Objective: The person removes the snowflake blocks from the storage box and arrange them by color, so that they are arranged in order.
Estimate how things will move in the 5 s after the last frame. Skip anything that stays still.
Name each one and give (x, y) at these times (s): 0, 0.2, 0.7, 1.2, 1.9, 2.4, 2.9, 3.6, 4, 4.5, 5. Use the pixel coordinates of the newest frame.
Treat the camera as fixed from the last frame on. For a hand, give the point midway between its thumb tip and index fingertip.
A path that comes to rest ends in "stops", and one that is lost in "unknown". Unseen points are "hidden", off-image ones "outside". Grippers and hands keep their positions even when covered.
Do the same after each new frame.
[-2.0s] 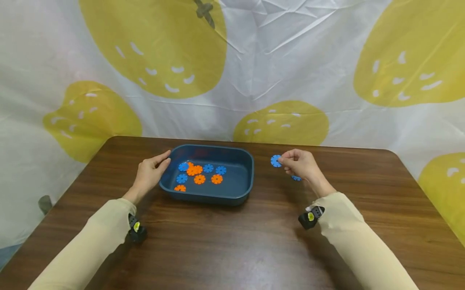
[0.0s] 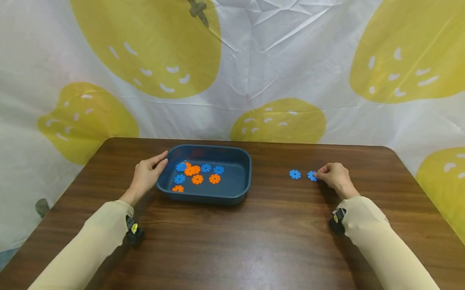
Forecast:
right hand: (315, 174) (314, 174) (287, 157) (232, 154) (221, 164) (223, 167) (223, 168) (223, 170) (223, 170) (221, 169) (223, 159)

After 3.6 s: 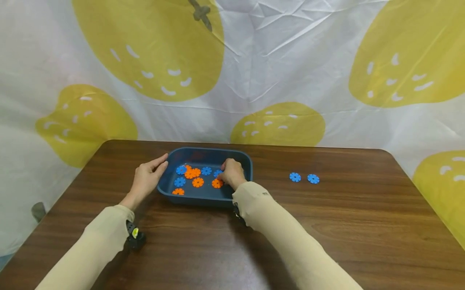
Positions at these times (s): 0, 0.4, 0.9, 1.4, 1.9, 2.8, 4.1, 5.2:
blue snowflake block: (218, 173) (218, 174) (217, 175) (218, 165) (267, 154) (331, 180) stops
right hand: (224, 173) (224, 173) (222, 172) (224, 162) (271, 153) (331, 176) (332, 178) (281, 154)

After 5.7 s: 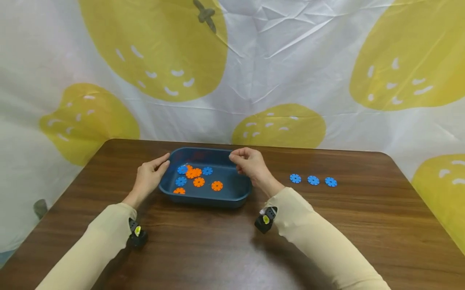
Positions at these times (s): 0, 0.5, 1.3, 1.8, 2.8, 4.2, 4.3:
blue snowflake block: (207, 171) (207, 171) (207, 171) (207, 171) (206, 174) (212, 167) (219, 164)
right hand: (234, 156) (216, 163) (212, 168) (211, 169) (211, 173) (219, 163) (223, 161)

